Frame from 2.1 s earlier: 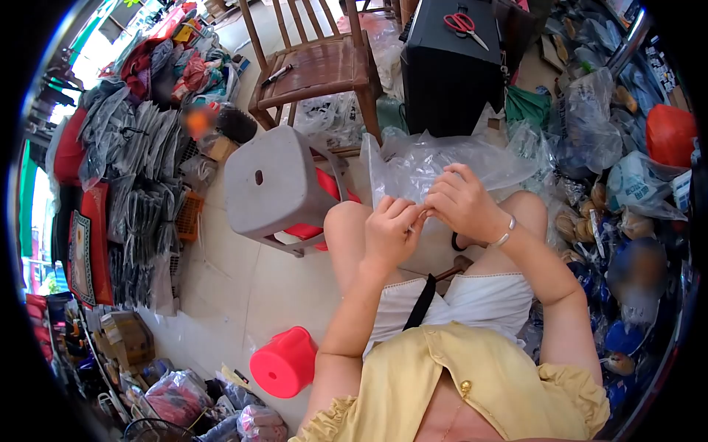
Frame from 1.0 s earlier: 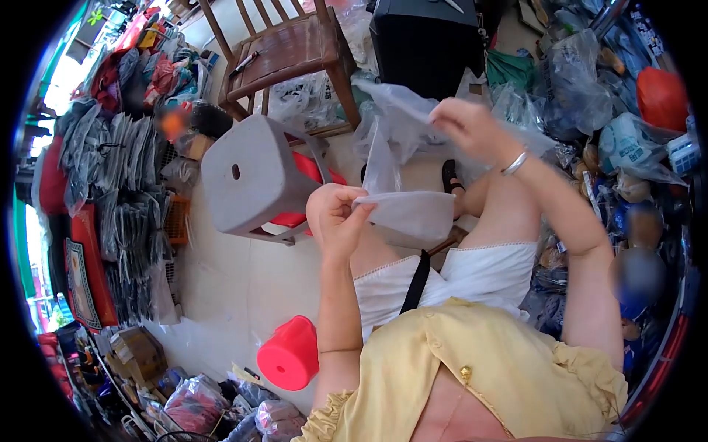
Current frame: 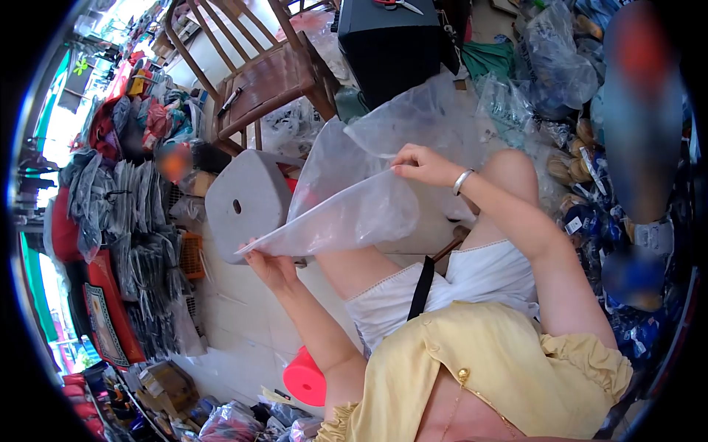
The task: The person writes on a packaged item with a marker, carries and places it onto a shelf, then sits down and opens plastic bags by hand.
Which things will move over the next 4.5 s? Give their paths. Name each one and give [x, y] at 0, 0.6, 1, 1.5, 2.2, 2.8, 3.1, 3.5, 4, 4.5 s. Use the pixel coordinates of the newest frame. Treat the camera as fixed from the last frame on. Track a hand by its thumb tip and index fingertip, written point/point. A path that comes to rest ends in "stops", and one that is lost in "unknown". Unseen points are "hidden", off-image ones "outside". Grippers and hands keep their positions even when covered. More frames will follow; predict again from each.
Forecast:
frosted zip bag with small logo: [371, 177] [396, 122] [442, 122] [442, 150] [414, 157] [414, 172] [418, 177] [408, 195] [396, 195] [396, 178]
translucent zip bag with white slider: [364, 145] [364, 145] [364, 145] [364, 145] [364, 145] [364, 145] [364, 145] [364, 145] [376, 138] [341, 138]
left hand: [249, 253]/[246, 244] [383, 170]/[378, 156] [426, 175]/[423, 170] [359, 181]/[356, 177] [370, 222]/[373, 218] [377, 262]/[376, 255] [374, 266]/[364, 261] [377, 251]/[369, 252] [382, 228]/[349, 216] [371, 236]/[356, 214]
right hand: [397, 174]/[392, 166] [403, 160]/[404, 153] [441, 174]/[444, 168] [516, 182]/[520, 177] [465, 155]/[464, 131] [421, 243]/[418, 242] [420, 249]/[410, 253] [416, 229]/[404, 229] [400, 140]/[400, 133] [385, 206]/[380, 202]

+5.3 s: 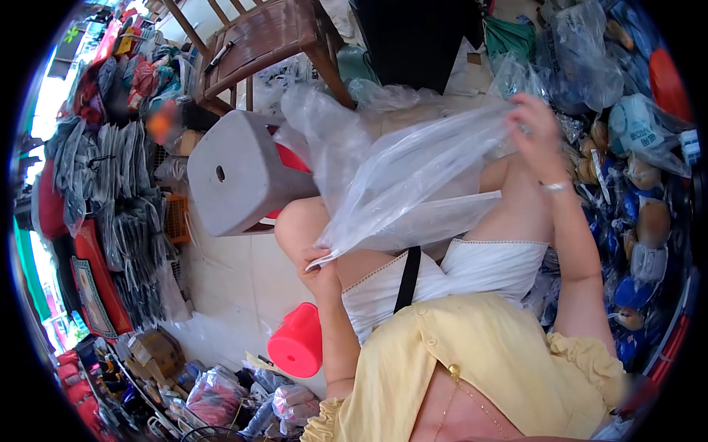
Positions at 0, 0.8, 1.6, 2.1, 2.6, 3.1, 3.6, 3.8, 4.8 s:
frosted zip bag with small logo: [415, 204] [388, 167] [467, 150] [443, 173] [449, 165] [430, 203] [419, 220] [416, 221] [410, 175]
translucent zip bag with white slider: [354, 149] [471, 76] [471, 134] [447, 149] [431, 141] [404, 148] [390, 158] [386, 156] [373, 167]
left hand: [334, 250]/[324, 254] [274, 175]/[266, 174] [376, 196]/[370, 189] [354, 211]/[347, 204] [367, 207]/[358, 199] [323, 212]/[322, 209] [378, 190]/[371, 189] [375, 192]/[369, 190] [381, 207]/[380, 205]
right hand: [513, 125]/[514, 123] [602, 73]/[612, 80] [395, 193]/[399, 184] [432, 188]/[435, 175] [389, 199]/[391, 192] [404, 171]/[401, 167] [399, 184]/[398, 178] [398, 189]/[394, 184] [398, 207]/[396, 208]

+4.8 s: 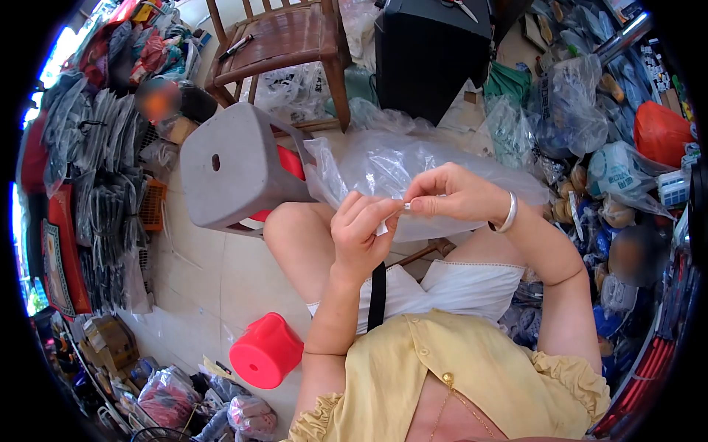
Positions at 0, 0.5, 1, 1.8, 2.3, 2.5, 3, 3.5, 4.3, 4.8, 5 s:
frosted zip bag with small logo: [426, 182] [423, 181] [429, 187] [434, 194] [437, 192] [439, 194] [441, 201] [437, 207] [436, 221] [427, 202] [406, 194]
translucent zip bag with white slider: [404, 166] [402, 165] [409, 171] [412, 173] [416, 174] [418, 172] [425, 173] [421, 174] [427, 176] [431, 148] [460, 144]
left hand: [394, 209]/[396, 205] [397, 215]/[397, 212] [398, 232]/[395, 226] [392, 217]/[387, 217] [390, 217]/[383, 216] [389, 213]/[383, 212] [399, 216]/[397, 214] [394, 208]/[393, 207] [380, 190]/[376, 190] [337, 149]/[337, 148] [354, 151]/[353, 150]
right hand: [412, 209]/[408, 211] [411, 214]/[399, 214] [408, 232]/[402, 227] [414, 219]/[411, 211] [417, 222]/[406, 217] [417, 216]/[411, 206] [420, 218]/[419, 208] [419, 213]/[413, 204] [432, 195]/[433, 179] [459, 200]/[460, 169] [404, 208]/[410, 166]

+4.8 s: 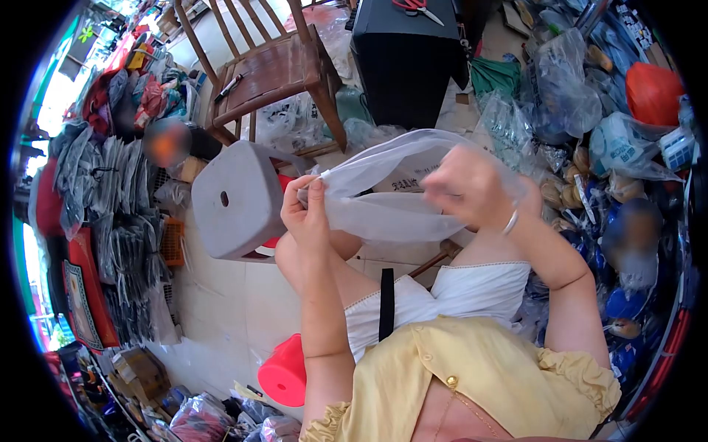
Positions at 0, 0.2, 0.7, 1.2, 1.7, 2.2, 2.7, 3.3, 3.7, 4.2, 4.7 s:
frosted zip bag with small logo: [404, 215] [387, 210] [412, 149] [517, 89] [418, 215] [420, 239] [421, 233] [421, 240] [437, 216] [500, 109] [491, 122]
translucent zip bag with white slider: [404, 164] [431, 155] [298, 142] [318, 107] [321, 125] [336, 123] [364, 145] [384, 142] [403, 137] [395, 149] [374, 167]
left hand: [317, 179]/[318, 178] [330, 179]/[331, 177] [234, 163]/[237, 163] [280, 180]/[278, 178] [293, 201]/[289, 184] [380, 229]/[336, 194] [378, 272]/[371, 233] [372, 212]/[358, 208] [373, 189]/[371, 188] [382, 169]/[387, 180] [402, 200]/[392, 198]
right hand: [435, 209]/[430, 179] [390, 222]/[389, 183] [461, 133]/[467, 124] [562, 107]/[559, 88] [429, 297]/[428, 293] [476, 315]/[470, 310] [462, 186]/[459, 169] [436, 221]/[425, 207] [462, 215]/[447, 194] [505, 117]/[492, 98] [462, 150]/[453, 137]

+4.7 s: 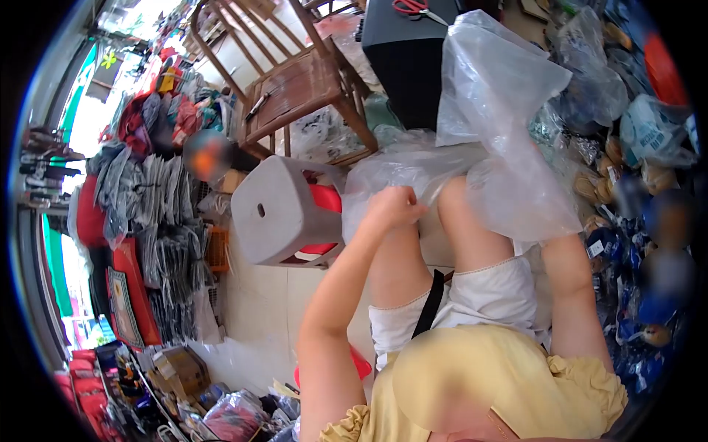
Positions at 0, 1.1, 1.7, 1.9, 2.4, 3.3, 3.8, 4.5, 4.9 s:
frosted zip bag with small logo: [503, 122] [421, 199] [417, 190] [424, 174] [432, 165] [434, 165] [445, 159] hidden hidden
translucent zip bag with white slider: [393, 177] [400, 171] [419, 174] [427, 166] [427, 167] [429, 167] [444, 157] [436, 161] [389, 213]
clear bag with black lettering: [537, 121] [537, 121] [537, 121] [537, 121] [537, 121] [530, 117] [529, 99] [504, 112] [440, 184]
clear zip bag with black logo: hidden hidden hidden hidden [538, 132] [531, 130] [531, 111] [505, 159] [434, 247]
left hand: [421, 208]/[412, 205] [414, 194]/[413, 192] [363, 189]/[358, 185] [377, 172]/[377, 170] [404, 153]/[396, 158] [409, 155]/[403, 159] [415, 163]/[413, 162] [435, 111]/[437, 102] [409, 181]/[407, 153]
right hand: [476, 154]/[467, 141] [414, 186]/[409, 186] [448, 162]/[438, 153] [530, 151]/[531, 145] [505, 138]/[512, 128] [550, 126]/[551, 127] [549, 124]/[549, 126] [565, 224]/[572, 232] [516, 266]/[540, 265]

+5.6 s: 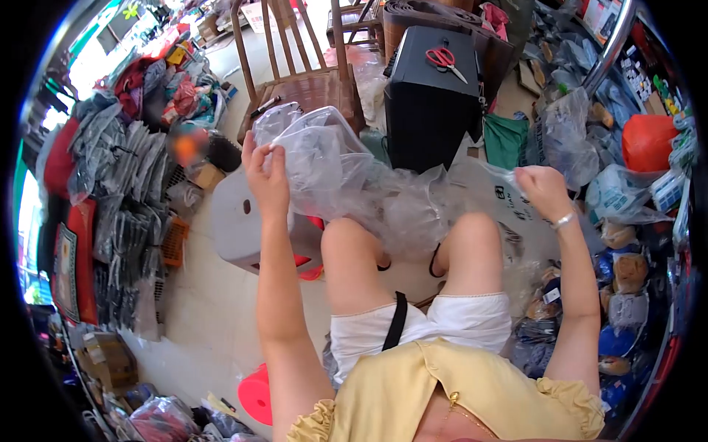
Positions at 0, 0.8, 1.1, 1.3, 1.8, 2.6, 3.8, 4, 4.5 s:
clear bag with black lettering: [321, 166] [366, 171] [401, 215] [393, 221] [404, 227] [413, 142] [446, 136] [446, 155] [443, 169]
left hand: [284, 149]/[279, 146] [215, 225]/[227, 232] [281, 253]/[289, 251] [303, 194]/[311, 172] [296, 201]/[297, 204] [402, 240]/[377, 211] [338, 137]/[338, 133] [337, 161]/[329, 145] [301, 163]/[320, 167]
right hand: [522, 171]/[519, 173] [478, 135]/[474, 141] [495, 159]/[495, 157] [495, 168]/[494, 163] [506, 176]/[505, 168] [440, 188]/[441, 179] [585, 161]/[574, 159] [569, 173]/[568, 175] [560, 159]/[552, 159]

